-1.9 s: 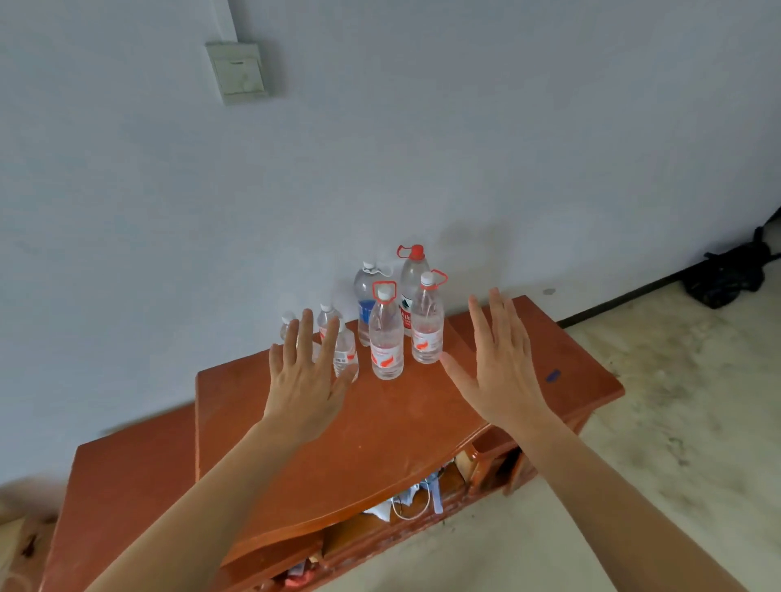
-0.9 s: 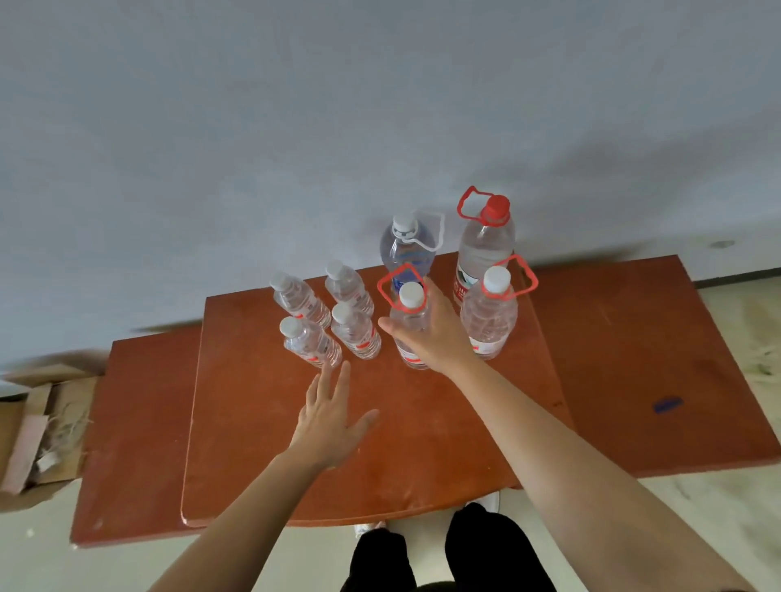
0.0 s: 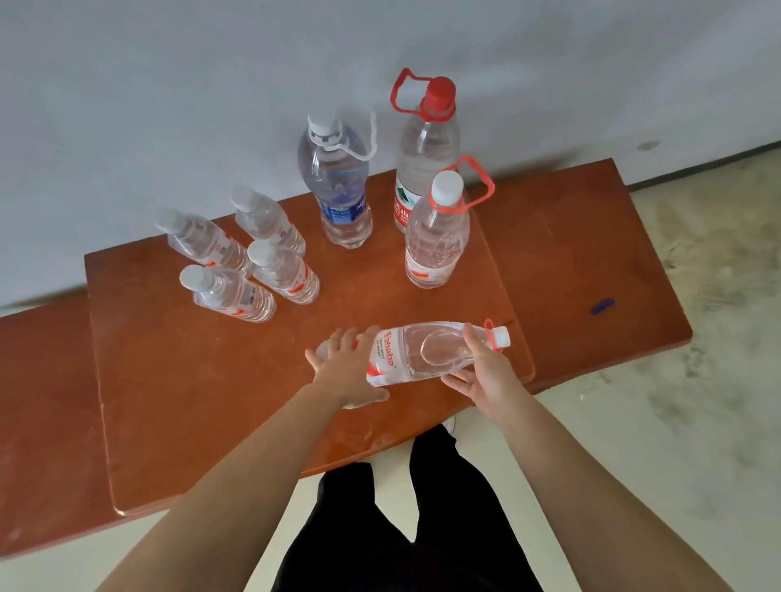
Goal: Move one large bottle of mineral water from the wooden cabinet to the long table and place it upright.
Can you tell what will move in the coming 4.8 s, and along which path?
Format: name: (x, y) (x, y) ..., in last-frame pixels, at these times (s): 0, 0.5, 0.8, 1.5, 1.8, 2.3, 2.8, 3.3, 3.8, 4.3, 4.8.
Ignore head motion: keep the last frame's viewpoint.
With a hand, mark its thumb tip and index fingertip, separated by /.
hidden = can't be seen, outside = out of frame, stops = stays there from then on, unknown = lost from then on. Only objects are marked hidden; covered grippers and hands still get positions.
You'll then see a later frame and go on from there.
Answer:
large white-capped Wahaha water bottle with red handle: (409, 353) (401, 352) (398, 362) outside hidden hidden hidden hidden hidden hidden hidden
left hand: (391, 391)/(376, 322) (373, 379)/(366, 321) (381, 383)/(373, 331) outside unknown
right hand: (461, 326)/(457, 338) (425, 384)/(413, 314) (432, 388)/(419, 331) (15, 488)/outside unknown

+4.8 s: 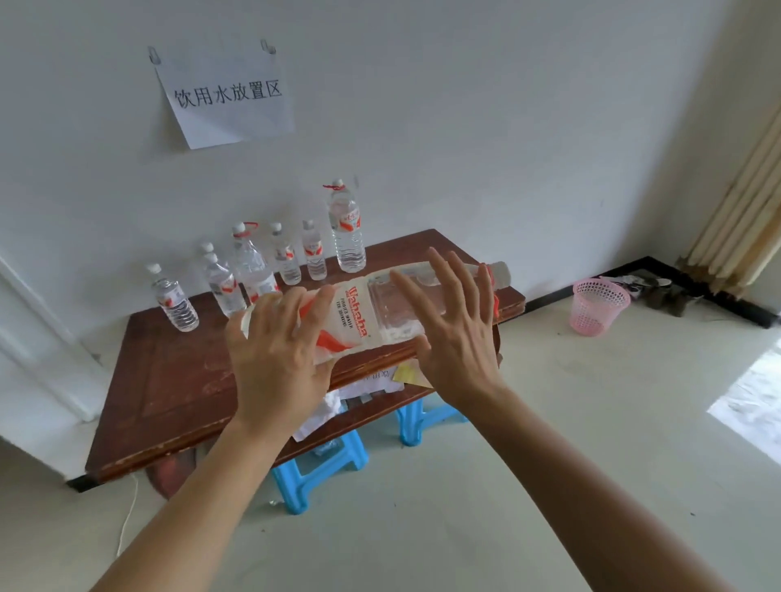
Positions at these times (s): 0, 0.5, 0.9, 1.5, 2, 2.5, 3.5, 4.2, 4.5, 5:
large white-capped Wahaha water bottle with red handle: (376, 310) (362, 224) (343, 238) (327, 248) (297, 248) (299, 253) hidden hidden hidden hidden
left hand: (334, 350)/(318, 287) (344, 253)/(325, 217) (330, 267)/(311, 238) (302, 323)/(296, 318) (294, 332)/(295, 320) (287, 319)/(284, 315) outside unknown
right hand: (434, 326)/(402, 265) (379, 239)/(413, 206) (350, 217)/(349, 227) (318, 235)/(340, 236) (282, 246)/(299, 231) (289, 255)/(310, 239) outside unknown

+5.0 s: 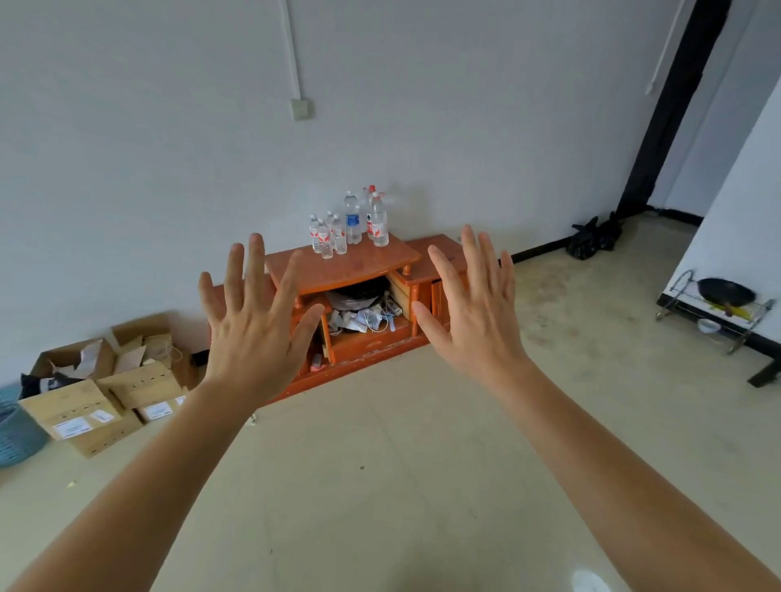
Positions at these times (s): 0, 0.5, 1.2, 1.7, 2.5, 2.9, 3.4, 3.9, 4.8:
large white-capped Wahaha water bottle with red handle: (378, 221) (378, 221) (378, 221) (378, 221) (379, 220) (399, 234) (392, 257) (389, 263) (346, 242)
left hand: (315, 304)/(293, 253) (348, 195)/(338, 170) (376, 174)/(365, 167) (363, 187)/(354, 184) (381, 211)/(362, 210) (401, 225)/(387, 219) (397, 238)/(385, 234) (391, 246)/(380, 238) (357, 222)/(343, 214)
right hand: (420, 296)/(439, 242) (397, 202)/(406, 171) (409, 178)/(415, 160) (388, 189)/(392, 177) (380, 196)/(376, 192) (412, 200)/(410, 199) (411, 226)/(410, 226) (398, 242)/(391, 232) (364, 221)/(350, 207)

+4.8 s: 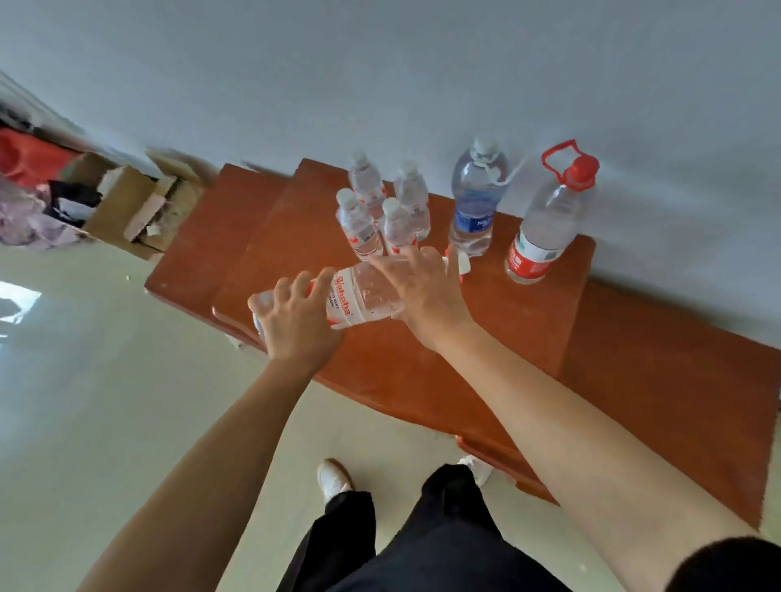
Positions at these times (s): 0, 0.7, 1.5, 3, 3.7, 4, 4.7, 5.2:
large white-capped Wahaha water bottle with red handle: (362, 293) outside outside hidden hidden hidden outside outside
left hand: (350, 318)/(330, 268) outside unknown
right hand: (402, 308)/(375, 250) outside unknown

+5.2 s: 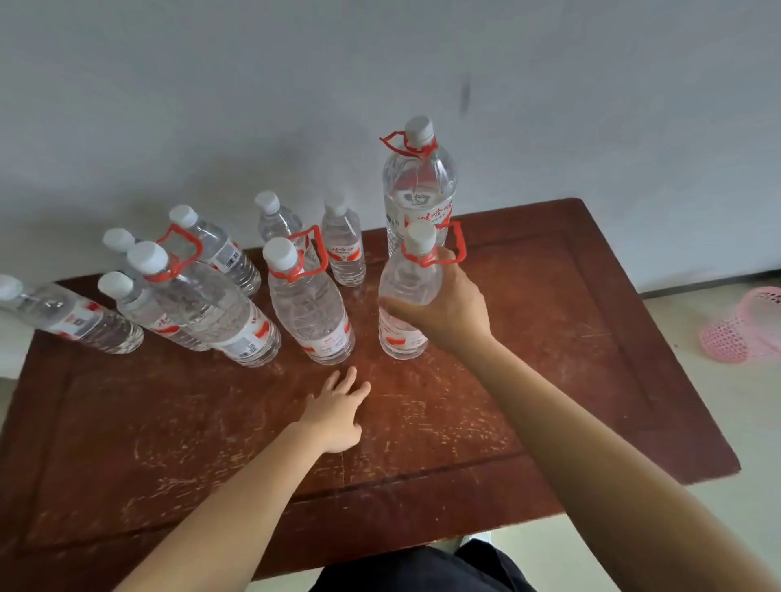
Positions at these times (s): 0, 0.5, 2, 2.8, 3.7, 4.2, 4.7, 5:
large white-capped Wahaha water bottle with red handle: (409, 297) (392, 306) hidden hidden hidden hidden hidden hidden
right hand: (380, 298)/(431, 244) (360, 319)/(412, 252) unknown

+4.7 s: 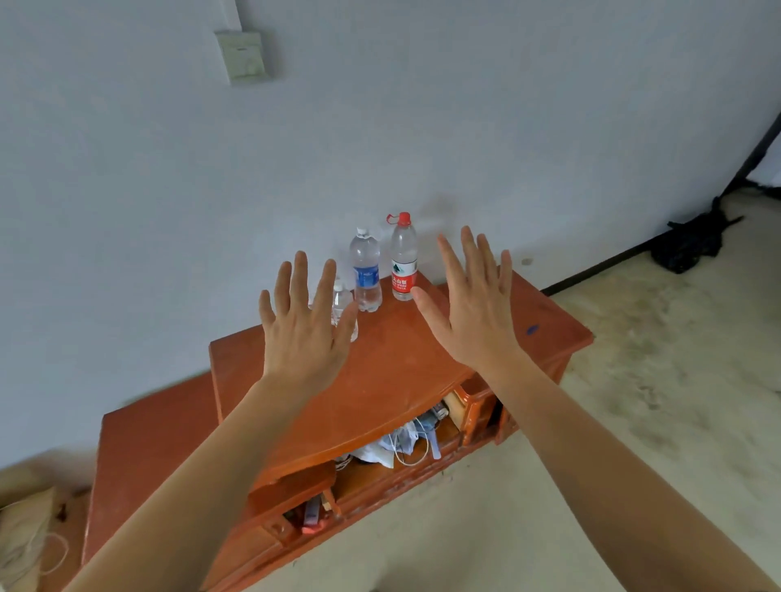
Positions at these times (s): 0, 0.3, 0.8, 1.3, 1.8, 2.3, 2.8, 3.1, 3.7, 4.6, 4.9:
large red-capped Nongfu Spring water bottle: (404, 259) (404, 259) (404, 259) (404, 259) (445, 288) (440, 329) (428, 343) (424, 346) (297, 335) hidden hidden
left hand: (349, 302)/(326, 263) (362, 259)/(345, 240) (389, 280)/(371, 270) (406, 315)/(389, 312) (428, 295)/(426, 267) (430, 335)/(417, 315) (421, 352)/(406, 327) (416, 352)/(403, 327) (315, 348)/(278, 321) unknown
right hand: (418, 286)/(446, 234) (425, 248)/(445, 215) (415, 224)/(423, 201) (398, 226)/(405, 219) (465, 272)/(470, 267) (471, 296)/(476, 296) (444, 334)/(428, 313) (444, 337)/(429, 320) (337, 300)/(303, 282) unknown

